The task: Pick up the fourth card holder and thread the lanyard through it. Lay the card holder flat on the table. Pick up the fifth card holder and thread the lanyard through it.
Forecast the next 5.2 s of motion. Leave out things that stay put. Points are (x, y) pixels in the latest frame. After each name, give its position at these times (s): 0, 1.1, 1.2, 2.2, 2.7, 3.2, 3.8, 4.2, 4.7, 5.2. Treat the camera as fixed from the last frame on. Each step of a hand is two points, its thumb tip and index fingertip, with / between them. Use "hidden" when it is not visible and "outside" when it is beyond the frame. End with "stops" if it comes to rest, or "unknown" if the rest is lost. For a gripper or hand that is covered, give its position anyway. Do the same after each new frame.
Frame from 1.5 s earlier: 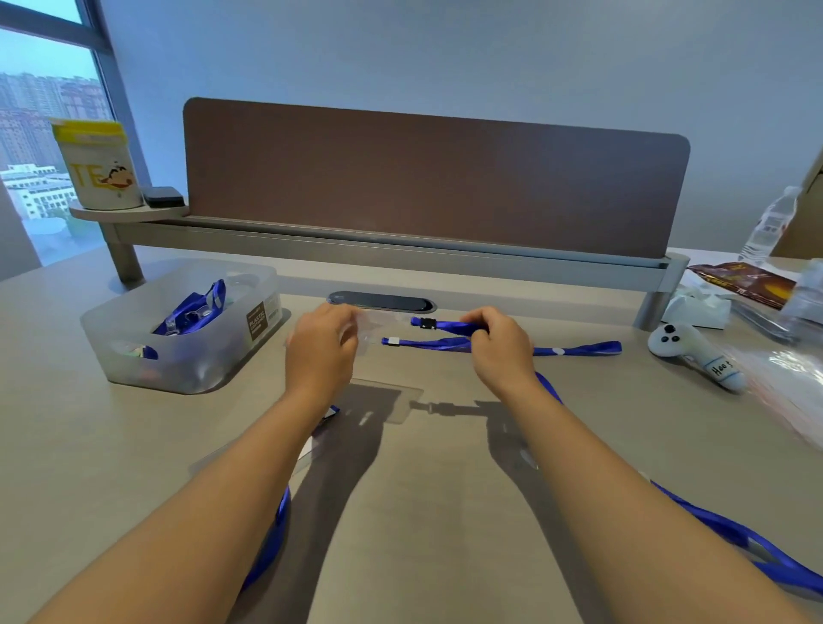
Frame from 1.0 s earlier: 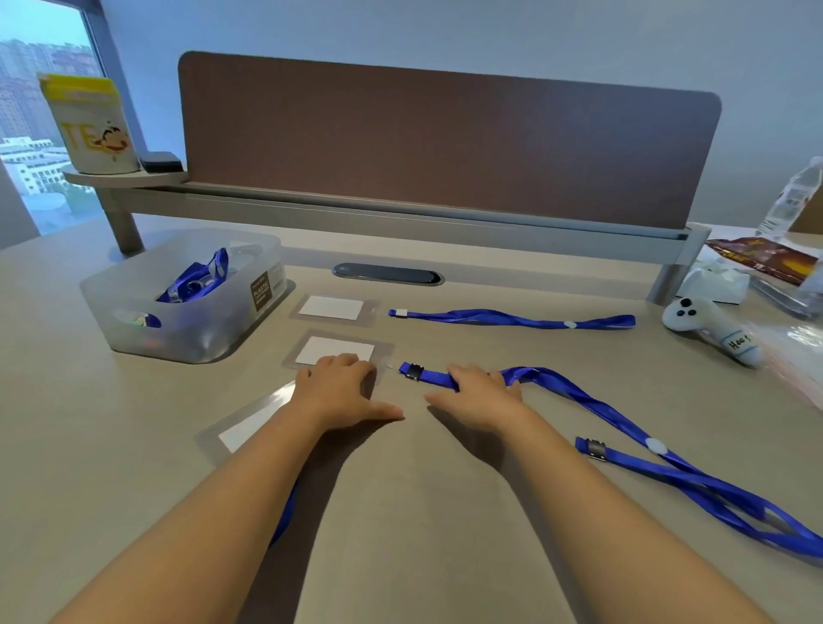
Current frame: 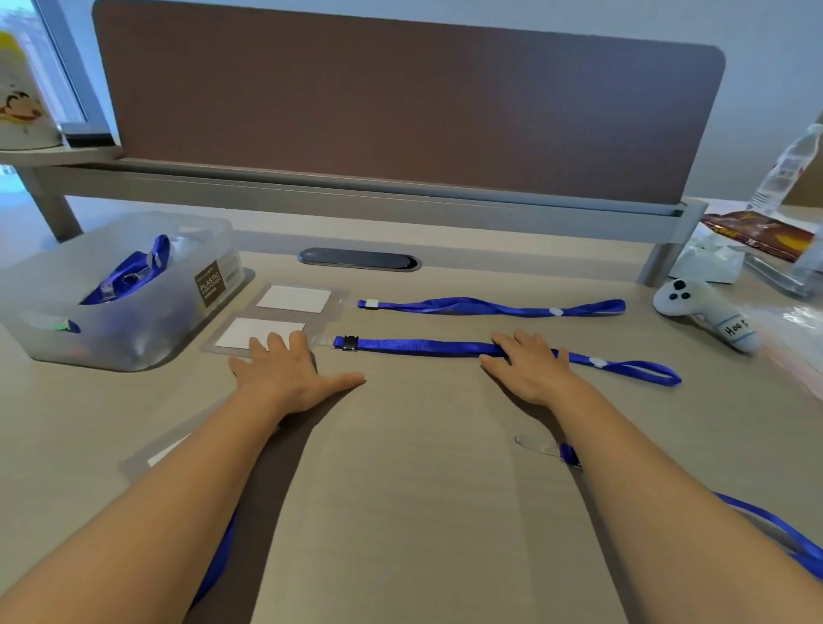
blue lanyard with black buckle: (495, 349) (521, 348) stops
clear card holder with white card: (174, 448) (202, 442) (207, 441) (216, 415) (208, 436) (185, 425) (180, 425) (192, 424) (202, 412) (177, 412)
blue lanyard with black buckle: (219, 560) (168, 604) (170, 604) outside outside outside outside outside outside outside
left hand: (361, 374)/(300, 332) (222, 459)/(222, 428) (217, 446)/(218, 420) (247, 395)/(255, 373) (257, 399)/(280, 362) (233, 372)/(257, 333) (236, 354)/(234, 342) (231, 358)/(228, 359) (226, 352)/(227, 353) (216, 362)/(211, 357)
right hand: (479, 356)/(490, 334) (250, 419)/(259, 387) (249, 414)/(269, 409) (309, 382)/(301, 381) (285, 423)/(290, 439) (267, 387)/(239, 397) (263, 354)/(250, 358) (259, 354)/(251, 360) (253, 364)/(245, 363) (248, 360)/(228, 374)

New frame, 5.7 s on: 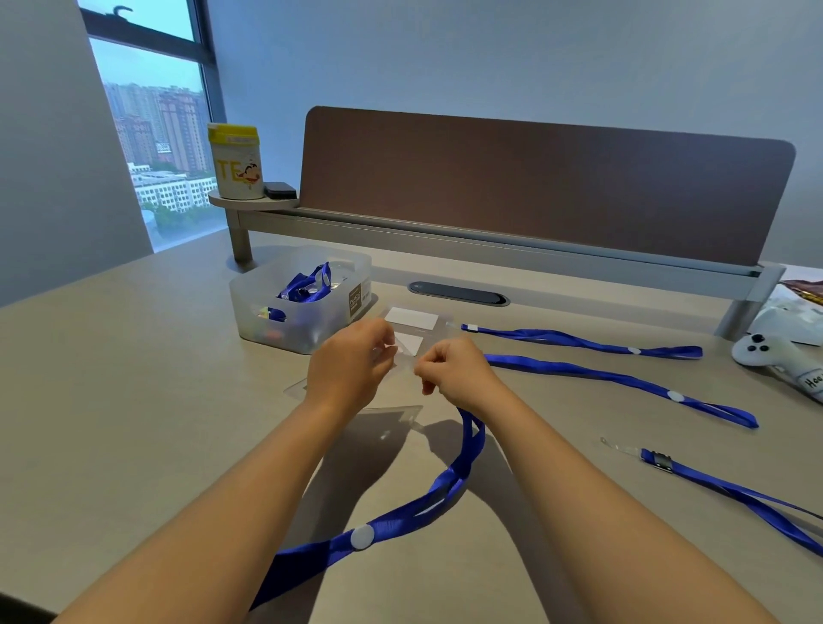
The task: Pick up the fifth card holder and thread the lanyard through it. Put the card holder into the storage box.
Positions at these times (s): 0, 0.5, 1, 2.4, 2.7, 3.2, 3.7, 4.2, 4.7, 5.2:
clear card holder with white card: (379, 367) (372, 376) (397, 370) (352, 404) (330, 366) (242, 251) (225, 248) (286, 280) (524, 401) (539, 402)
blue lanyard with black buckle: (405, 516) (417, 492) (462, 457) (423, 457) (410, 380) (322, 252) (283, 277) (285, 287) (288, 297) (288, 297)
left hand: (395, 341)/(388, 330) (401, 356)/(400, 345) (423, 357)/(426, 348) (394, 396)/(396, 392) (350, 342)/(352, 337) (244, 230)/(248, 230) (224, 219)/(229, 219) (295, 239)/(300, 241) (540, 376)/(544, 377) (570, 386)/(573, 385)
right hand: (418, 362)/(410, 381) (492, 340)/(485, 314) (482, 346)/(478, 333) (435, 459)/(427, 426) (416, 383)/(413, 357) (328, 226)/(332, 211) (299, 271)/(308, 255) (394, 277)/(396, 267) (621, 447)/(633, 406) (626, 442)/(627, 439)

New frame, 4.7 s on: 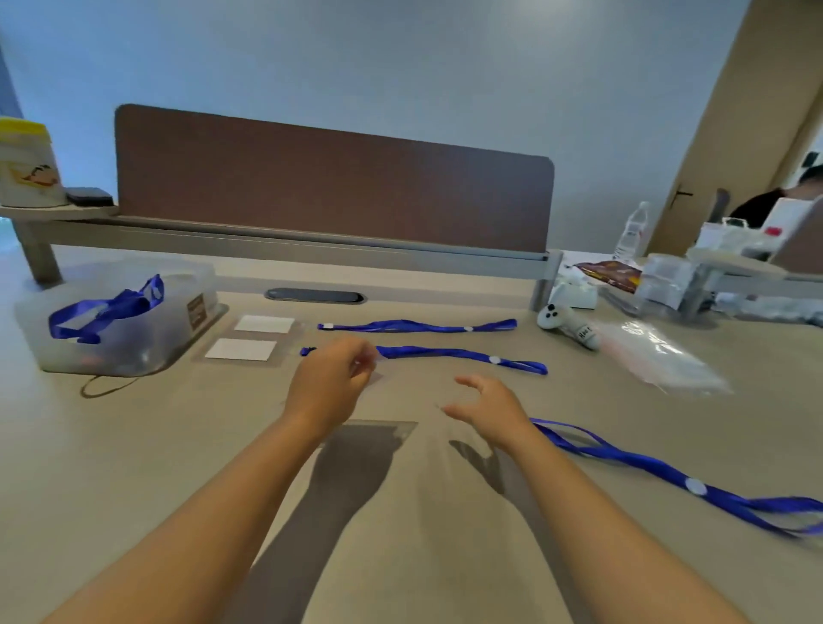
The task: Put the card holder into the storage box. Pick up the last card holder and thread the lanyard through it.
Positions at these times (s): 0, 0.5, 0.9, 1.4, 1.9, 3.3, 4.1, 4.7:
clear card holder with white card: (356, 380) (377, 380) (379, 358) (368, 361) (362, 372) (355, 377) (362, 369) (313, 391)
blue lanyard with black buckle: (656, 467) (656, 467) (608, 464) (568, 463) (559, 463) (543, 454) (536, 459) (523, 447)
left hand: (367, 355)/(372, 356) (401, 362)/(405, 361) (382, 347)/(390, 340) (374, 352)/(382, 334) (384, 357)/(385, 341) (372, 348)/(375, 350) (374, 353)/(368, 342) (329, 399)/(327, 378)
right hand: (441, 404)/(453, 370) (454, 401)/(456, 400) (439, 373)/(430, 365) (408, 361)/(399, 360) (391, 357)/(381, 358) (376, 359)/(367, 361) (370, 348)/(358, 356) (389, 384)/(375, 374)

